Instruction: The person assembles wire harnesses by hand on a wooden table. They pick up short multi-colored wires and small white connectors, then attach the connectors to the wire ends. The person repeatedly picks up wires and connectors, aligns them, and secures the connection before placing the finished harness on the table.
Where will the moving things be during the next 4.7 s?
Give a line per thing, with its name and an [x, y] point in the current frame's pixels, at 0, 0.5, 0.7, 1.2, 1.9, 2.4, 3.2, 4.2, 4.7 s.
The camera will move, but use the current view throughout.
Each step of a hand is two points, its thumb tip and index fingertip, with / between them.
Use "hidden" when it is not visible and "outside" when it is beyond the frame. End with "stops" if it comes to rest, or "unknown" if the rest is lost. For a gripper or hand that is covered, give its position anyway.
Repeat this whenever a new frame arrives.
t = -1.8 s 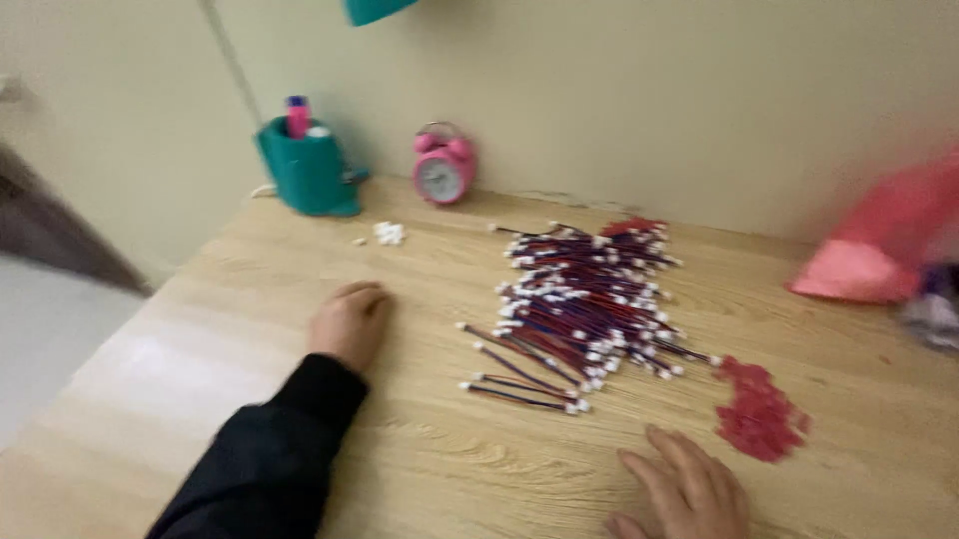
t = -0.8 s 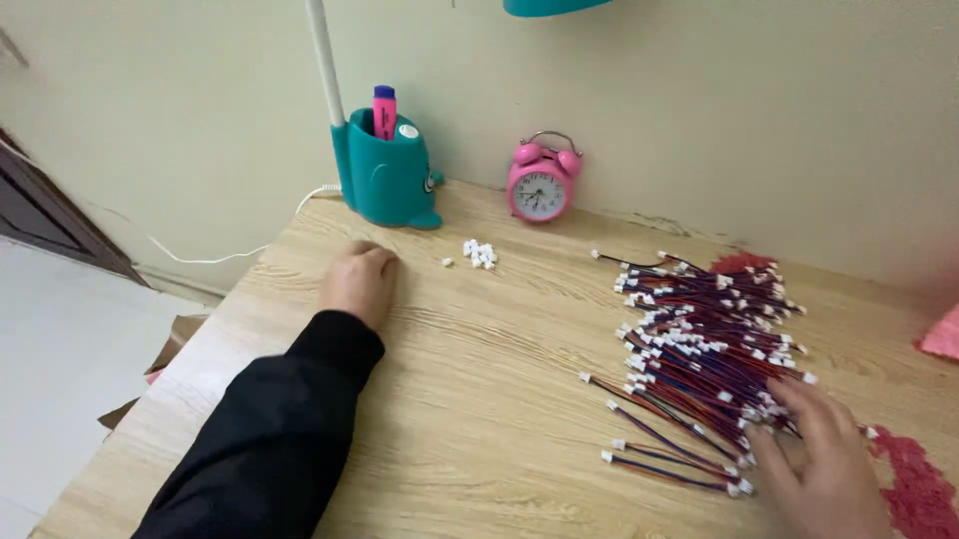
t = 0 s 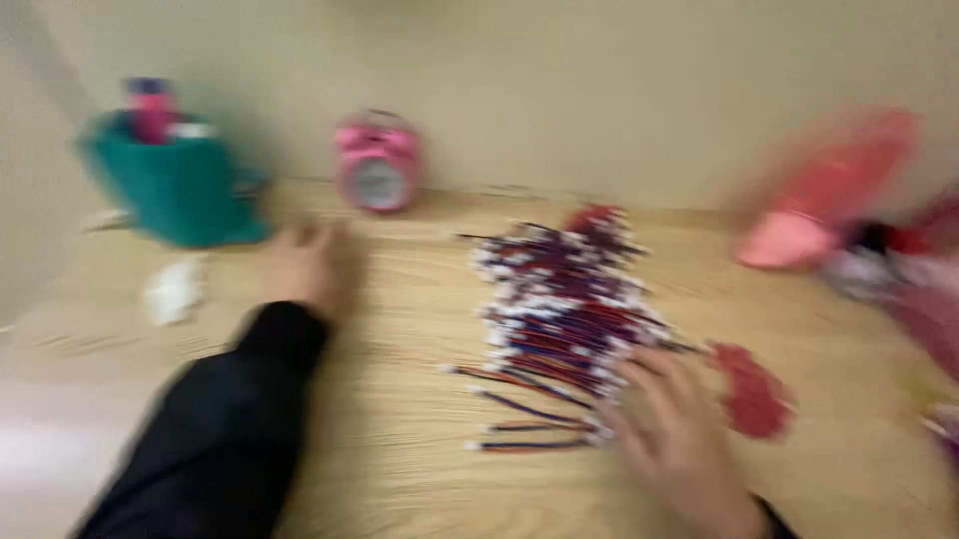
larger pile of red clips: [752, 392] [752, 392] [741, 388] hidden hidden [808, 348] stops
pile of red and blue wires with white plugs: [557, 322] [557, 322] [569, 315] [585, 309] [579, 348] [581, 363] [563, 372] [559, 397] [546, 404]
left hand: [342, 258]/[341, 244] [513, 368]/[517, 325] [608, 475]/[619, 391] [657, 439]/[667, 334] [679, 453]/[650, 354] [664, 474]/[650, 372] [665, 493]/[629, 381] [587, 429]/[601, 399] [520, 310]/[503, 247]
right hand: [604, 410]/[615, 368] [750, 443]/[757, 416] [741, 417]/[767, 374] [749, 359]/[736, 336] [785, 334]/[778, 329] [743, 322]/[742, 324] [527, 261]/[540, 235] [584, 248]/[593, 214] [581, 209]/[585, 209]

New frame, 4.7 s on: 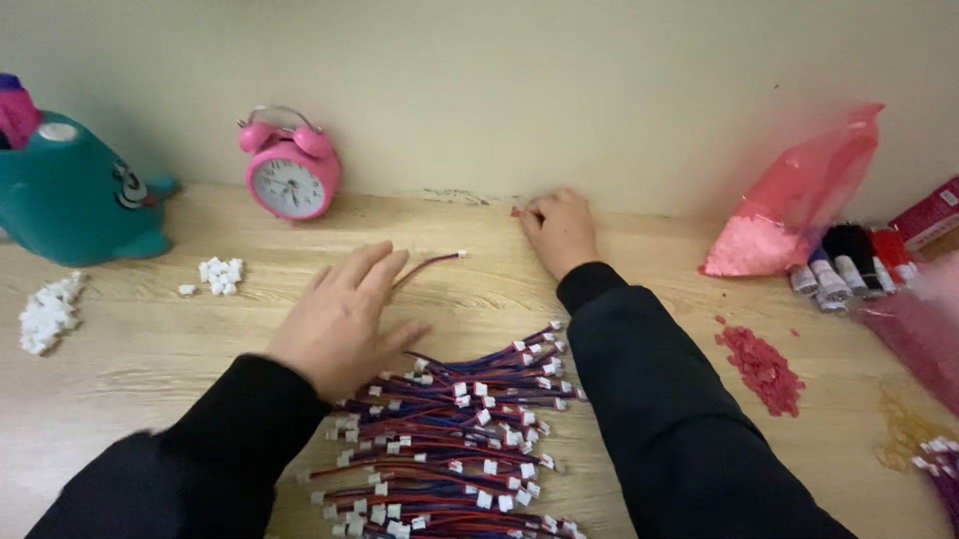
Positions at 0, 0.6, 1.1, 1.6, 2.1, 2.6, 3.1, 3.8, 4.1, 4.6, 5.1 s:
smaller pile of red clips: [521, 213] hidden hidden [606, 321] [606, 321] [606, 321] [606, 321] [612, 328] hidden hidden hidden
pile of red and blue wires with white plugs: [450, 446] [450, 446] [450, 446] [450, 446] [450, 446] [450, 446] [450, 446] [450, 446] [450, 446] [429, 472] [457, 377]
short wire with white plugs: [427, 262] [405, 237] stops
left hand: [422, 327]/[404, 255] [382, 266]/[367, 250] [317, 453]/[323, 410] [318, 450]/[326, 415] [325, 462]/[332, 425] [329, 454]/[340, 431] [326, 458]/[337, 436] [323, 465]/[329, 444] [345, 531]/[347, 491] outside [500, 535]/[512, 461]
right hand: [518, 211]/[524, 212] [506, 211]/[510, 215] [578, 302]/[579, 301] [551, 213]/[546, 205] [581, 255]/[567, 256] [582, 249]/[560, 239] [602, 289]/[577, 280] [586, 347]/[568, 307] [598, 357]/[585, 351] [680, 526]/[664, 505] outside

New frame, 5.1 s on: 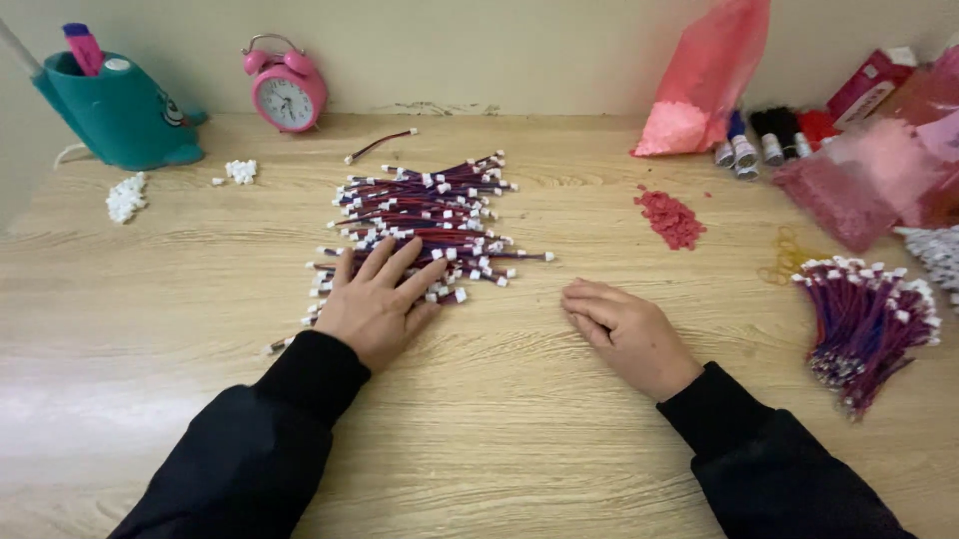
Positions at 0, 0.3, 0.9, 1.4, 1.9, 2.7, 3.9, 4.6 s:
short wire with white plugs: hidden hidden [394, 315] [412, 330] [397, 290] [441, 339] [470, 348] [484, 342]
left hand: [438, 309]/[445, 262] [399, 333]/[386, 273] [367, 335]/[357, 320] [381, 337]/[383, 326] [360, 322]/[362, 310] [422, 354]/[413, 332] [406, 349]/[418, 341] [426, 342]/[435, 335]
right hand: [574, 316]/[559, 306] [575, 317]/[559, 305] [560, 326]/[545, 317] [592, 297]/[577, 288] [612, 324]/[622, 301] [436, 344]/[442, 343] [655, 318]/[630, 304] [654, 330]/[640, 312]

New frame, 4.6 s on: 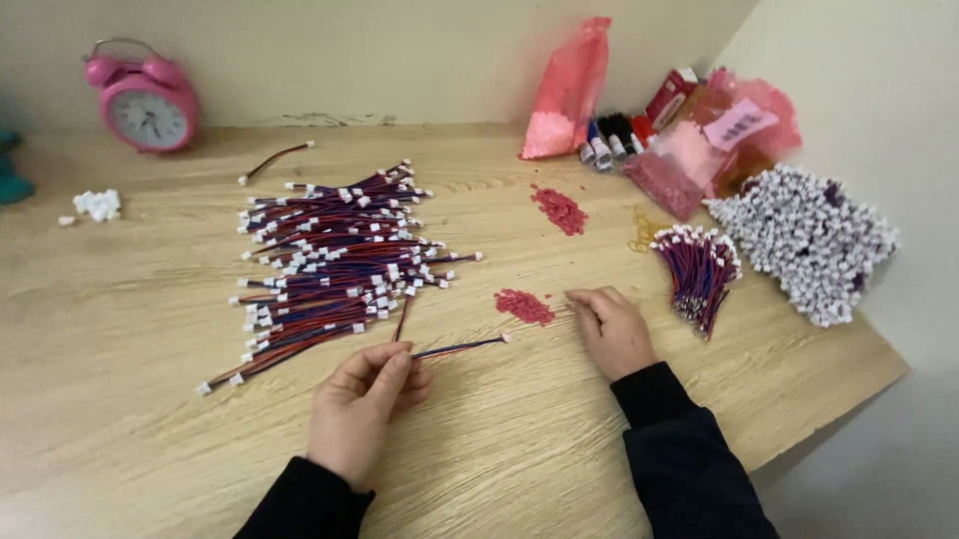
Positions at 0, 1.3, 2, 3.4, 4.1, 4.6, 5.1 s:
short wire with white plugs: [457, 347] [454, 348] [423, 344] [402, 355] [405, 362] [423, 363] [412, 367]
left hand: [403, 360]/[408, 352] [401, 362]/[405, 352] [376, 359]/[378, 352] [378, 361]/[369, 349] [388, 370]/[378, 352] stops
right hand: [583, 308]/[569, 295] [535, 360]/[531, 352] [452, 360]/[447, 344] [414, 384]/[411, 369] [404, 378]/[395, 368] [403, 381]/[404, 370] [403, 382]/[399, 375]

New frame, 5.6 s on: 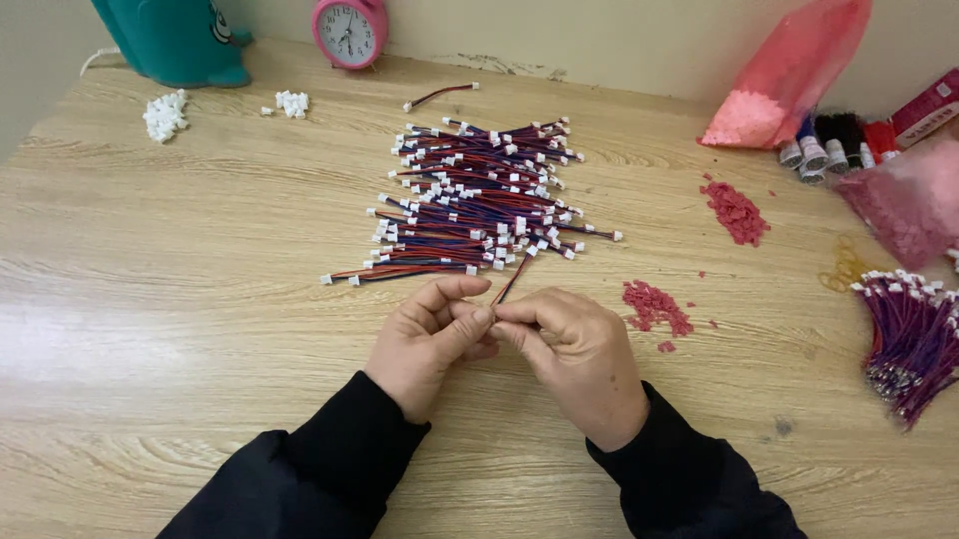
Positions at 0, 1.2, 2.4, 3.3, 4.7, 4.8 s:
short wire with white plugs: [506, 319] [512, 322] [469, 416] stops
short wire with white plugs: [511, 281] [511, 281] [487, 316] [534, 288] stops
left hand: [488, 311]/[485, 288] [482, 321]/[480, 286] [473, 329]/[458, 326] [472, 305]/[479, 297] stops
right hand: [492, 321]/[488, 312] [508, 333]/[496, 325] [503, 312]/[507, 311] [704, 270]/[704, 278] [502, 331]/[494, 313] [495, 322]/[490, 299]

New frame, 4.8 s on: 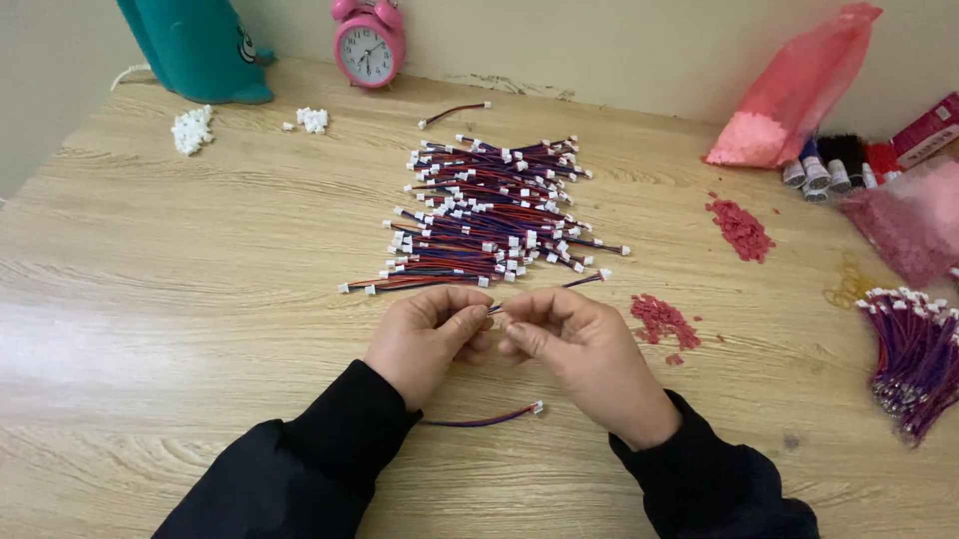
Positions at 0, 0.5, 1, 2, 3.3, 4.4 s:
short wire with white plugs: [547, 292] [543, 308] [506, 322] [529, 331] [526, 378] [526, 378]
short wire with white plugs: hidden hidden hidden hidden [455, 287] [485, 275]
left hand: [484, 310]/[489, 304] [487, 314]/[492, 314] [493, 319]/[490, 293] [497, 324]/[488, 291] [384, 285]/[382, 289] [404, 259]/[409, 250]
right hand: [507, 329]/[501, 308] [498, 324]/[506, 316] [502, 323]/[494, 316] [517, 330]/[506, 323] [619, 292]/[612, 286] [672, 349]/[669, 352]

